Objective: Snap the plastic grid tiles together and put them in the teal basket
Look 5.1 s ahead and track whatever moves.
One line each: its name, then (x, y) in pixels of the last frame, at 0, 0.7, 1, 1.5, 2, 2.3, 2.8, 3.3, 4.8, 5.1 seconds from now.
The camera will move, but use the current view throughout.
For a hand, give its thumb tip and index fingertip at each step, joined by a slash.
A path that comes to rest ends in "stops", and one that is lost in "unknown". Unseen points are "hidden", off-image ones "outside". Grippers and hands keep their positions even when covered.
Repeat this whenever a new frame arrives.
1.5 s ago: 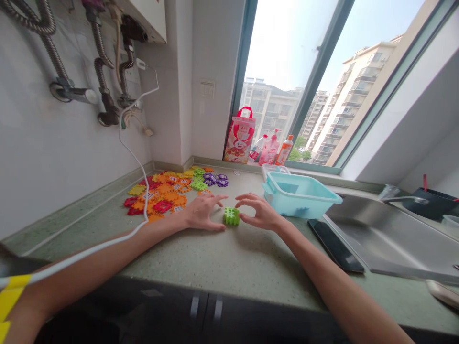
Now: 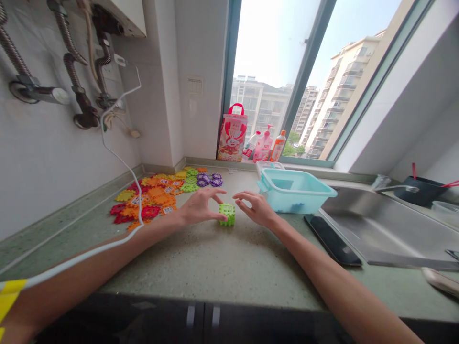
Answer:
stack of green grid tiles: (227, 216) (226, 214) (228, 211) (237, 198) (253, 185) (264, 177) (286, 177) (283, 178) hidden hidden
left hand: (227, 221)/(228, 194) (219, 224)/(227, 197) (219, 221)/(225, 189) (222, 229)/(223, 193) (220, 229)/(224, 196) (220, 228)/(224, 199) (221, 228)/(225, 202) (220, 227)/(226, 202) (206, 199)/(200, 189) (209, 203)/(204, 195)
right hand: (237, 201)/(232, 200) (228, 227)/(223, 206) (230, 222)/(224, 204) (238, 207)/(237, 187) (251, 192)/(254, 173) (262, 184)/(267, 166) (282, 181)/(288, 168) (280, 182)/(286, 170) (224, 216)/(221, 205) (226, 217)/(222, 206)

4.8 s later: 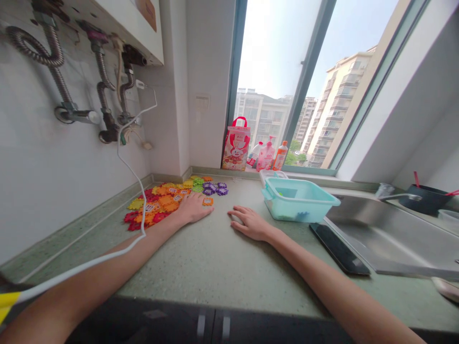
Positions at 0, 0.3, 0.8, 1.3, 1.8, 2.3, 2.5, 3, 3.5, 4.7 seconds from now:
small stack of green grid tiles: hidden hidden (218, 206) (223, 212) (223, 211) (227, 221) (227, 223) (229, 222) (228, 222) (232, 222)
orange grid tile: (207, 202) (211, 205) (227, 213) (231, 198) stops
left hand: (214, 208)/(207, 198) (216, 211)/(212, 203) (224, 220)/(223, 206) (222, 221)/(229, 214) (223, 219)/(222, 206) (222, 220)/(225, 217) (222, 222)/(225, 218) (224, 229)/(231, 210) (223, 228)/(231, 212) (209, 206)/(209, 200)
right hand: (232, 224)/(228, 213) (233, 225)/(229, 214) (234, 225)/(230, 217) (241, 217)/(238, 207) (234, 223)/(229, 213) (232, 230)/(226, 222) (231, 234)/(227, 225) (235, 227)/(226, 222) (233, 230)/(225, 223) (238, 229)/(229, 222)

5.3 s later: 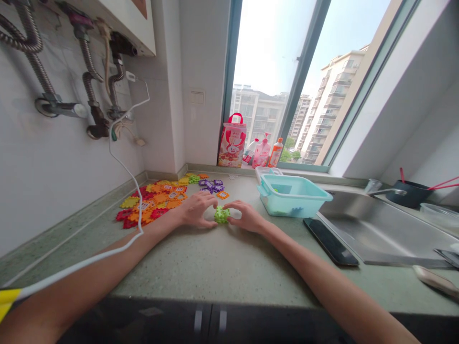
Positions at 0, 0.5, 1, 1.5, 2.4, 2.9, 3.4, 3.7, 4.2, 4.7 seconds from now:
small stack of green grid tiles: (222, 215) (222, 219) (288, 183) hidden hidden hidden hidden hidden hidden hidden
pair of green grid tiles: hidden hidden hidden hidden (217, 199) (223, 212) (230, 224) (227, 222) (237, 218) (226, 219)
pair of green grid tiles: hidden hidden hidden hidden (221, 207) (215, 217) (216, 222) (216, 230) (224, 232) (224, 232)
stack of purple grid tiles: hidden hidden hidden hidden (229, 213) (236, 215) (239, 203) stops
left hand: (216, 223)/(216, 210) (196, 196)/(201, 194) (195, 182)/(200, 173) (203, 185)/(202, 180) (218, 212)/(223, 205) (221, 224)/(225, 210) (222, 236)/(226, 220) (220, 230)/(224, 221) (218, 222)/(223, 215) (223, 225)/(226, 203)
right hand: (229, 219)/(222, 212) (229, 224)/(223, 217) (287, 184)/(288, 181) (266, 185)/(259, 181) (234, 221)/(226, 216) (239, 217)/(233, 216) (242, 214)/(236, 210) (232, 228)/(232, 222) (242, 222)/(238, 214) (231, 223)/(229, 219)

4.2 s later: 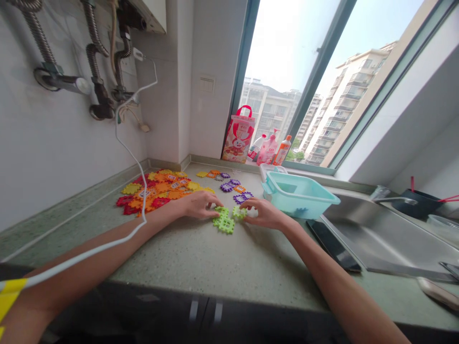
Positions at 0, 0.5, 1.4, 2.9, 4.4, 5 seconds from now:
pair of green grid tiles: (239, 213) (227, 213) (279, 173) hidden hidden hidden
pair of green grid tiles: (224, 224) (224, 224) (228, 227) (226, 220) (293, 176) hidden
left hand: (219, 215)/(224, 209) (223, 219)/(229, 197) (220, 235)/(227, 217) (219, 227)/(220, 216) (215, 202)/(208, 191) (215, 202)/(207, 193)
right hand: (244, 218)/(240, 209) (232, 218)/(230, 214) (280, 180)/(282, 176) (227, 232)/(227, 218) (288, 180)/(293, 172) (287, 180)/(291, 178)

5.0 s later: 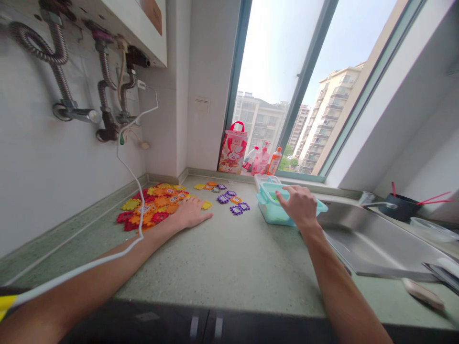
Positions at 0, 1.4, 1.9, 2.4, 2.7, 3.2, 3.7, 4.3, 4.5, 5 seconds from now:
stack of purple grid tiles: (240, 208) (232, 220) (235, 220) (238, 220) (237, 222) (240, 221) (240, 217) (239, 221) (240, 217) (228, 227)
pair of purple grid tiles: (226, 197) (232, 195) (229, 198) (228, 205) (227, 212) (223, 222) (219, 235) stops
left hand: (213, 215)/(205, 205) (231, 203)/(235, 190) (228, 203)/(231, 195) (226, 214)/(228, 205) (225, 222)/(226, 214) (227, 234)/(224, 227) (229, 226)/(226, 213) (228, 231)/(227, 221) stops
right hand: (278, 192)/(282, 189) (230, 229)/(229, 218) (234, 228)/(233, 218) (235, 220)/(234, 212) (236, 218)/(236, 215) (247, 225)/(234, 218) (245, 213)/(240, 213) (243, 226)/(239, 219) (243, 222)/(239, 214) (232, 233)/(230, 226)

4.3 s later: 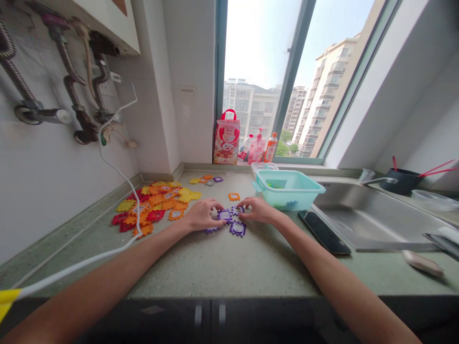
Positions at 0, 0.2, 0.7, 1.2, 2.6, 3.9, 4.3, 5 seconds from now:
stack of purple grid tiles: (236, 211) (237, 207) (224, 218) (222, 213) (222, 216) (280, 178) hidden hidden
left hand: (225, 222)/(223, 213) (225, 225)/(224, 214) (224, 225)/(222, 215) (221, 220)/(219, 212) (222, 225)/(221, 215) (201, 231)/(201, 212) (206, 233)/(206, 218) (212, 235)/(210, 221)
right hand: (240, 215)/(236, 209) (240, 212)/(236, 204) (229, 224)/(226, 217) (233, 229)/(233, 220) (230, 222)/(226, 215) (279, 181)/(285, 178) (256, 187)/(252, 181) (220, 230)/(216, 225)

